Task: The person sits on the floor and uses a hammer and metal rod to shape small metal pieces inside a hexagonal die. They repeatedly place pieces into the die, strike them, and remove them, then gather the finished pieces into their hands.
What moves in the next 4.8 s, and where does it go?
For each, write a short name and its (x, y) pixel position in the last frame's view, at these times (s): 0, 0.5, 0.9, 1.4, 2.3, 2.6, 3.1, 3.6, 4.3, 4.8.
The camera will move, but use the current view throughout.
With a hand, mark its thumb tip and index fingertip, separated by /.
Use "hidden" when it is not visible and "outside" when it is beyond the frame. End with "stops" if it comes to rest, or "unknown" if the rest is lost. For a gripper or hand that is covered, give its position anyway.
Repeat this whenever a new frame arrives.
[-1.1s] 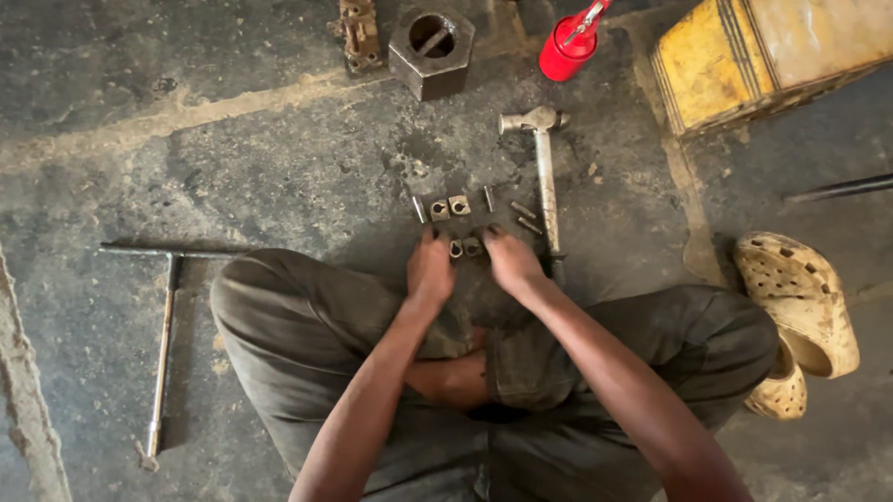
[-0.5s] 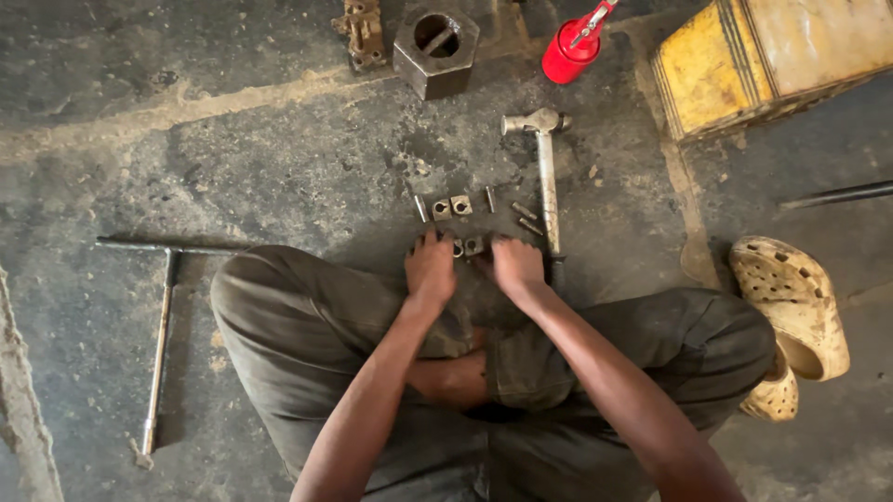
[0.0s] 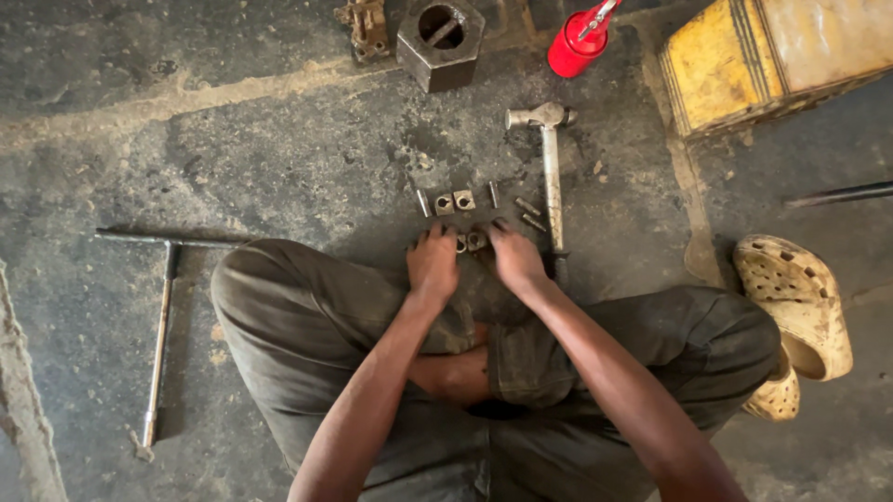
small metal pin: (527, 206) (527, 206) hidden hidden (417, 236) (425, 242) (441, 241) stops
small metal pin: (533, 222) (533, 222) hidden hidden (507, 238) (495, 238) (487, 236) (487, 240) (488, 245) hidden
left hand: (449, 262)/(452, 236) (427, 260)/(434, 230) (435, 259)/(433, 235) (419, 249)/(420, 246) (421, 251)/(418, 248) (434, 254)/(419, 250) (431, 253)/(429, 246) (425, 243)/(413, 220) (421, 232)/(415, 235) (425, 242)/(417, 227)
right hand: (501, 247)/(484, 224) (495, 243)/(490, 219) (530, 237)/(522, 200) (525, 245)/(524, 237) (503, 244)/(503, 240) (498, 246)/(503, 236) (493, 241)/(500, 216) (482, 210)/(458, 190) (473, 211)/(467, 186) (485, 208)/(459, 191)

